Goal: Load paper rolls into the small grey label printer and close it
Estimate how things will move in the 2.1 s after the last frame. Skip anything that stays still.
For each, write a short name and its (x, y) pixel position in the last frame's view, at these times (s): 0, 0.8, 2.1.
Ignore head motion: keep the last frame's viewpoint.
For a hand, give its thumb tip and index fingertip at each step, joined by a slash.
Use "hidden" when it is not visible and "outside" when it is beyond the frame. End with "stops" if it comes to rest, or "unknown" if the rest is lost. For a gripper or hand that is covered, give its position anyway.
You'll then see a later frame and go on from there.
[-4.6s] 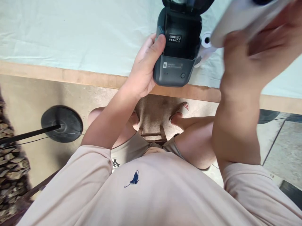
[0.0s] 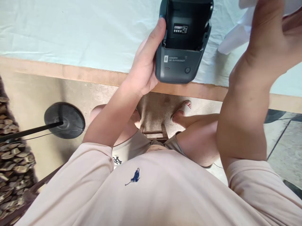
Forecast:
small grey label printer: (182, 41) (179, 49) (189, 45)
white paper roll: hidden (195, 38) (182, 70)
left hand: (163, 19)/(192, 10) (170, 26)/(184, 35) (179, 60)/(180, 28)

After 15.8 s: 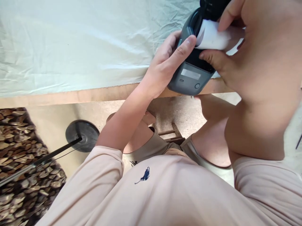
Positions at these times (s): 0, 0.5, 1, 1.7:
small grey label printer: (196, 56) (195, 56) (191, 48) (195, 43)
white paper roll with wide core: (213, 36) (204, 45) (194, 44) (197, 39)
left hand: (195, 33)/(196, 43) (194, 32)/(197, 43) (183, 18)/(186, 44) (190, 39)/(188, 29)
right hand: (201, 60)/(217, 23) (197, 62)/(199, 36) (198, 68)/(191, 59) (197, 72)/(194, 50)

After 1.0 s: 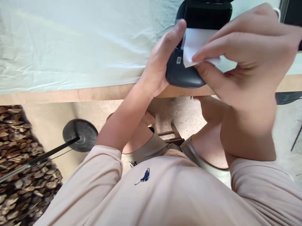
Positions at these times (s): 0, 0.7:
small grey label printer: (196, 49) (200, 44)
left hand: (189, 19)/(191, 45) (195, 40)/(193, 31)
right hand: (202, 69)/(195, 60) (200, 73)/(198, 52)

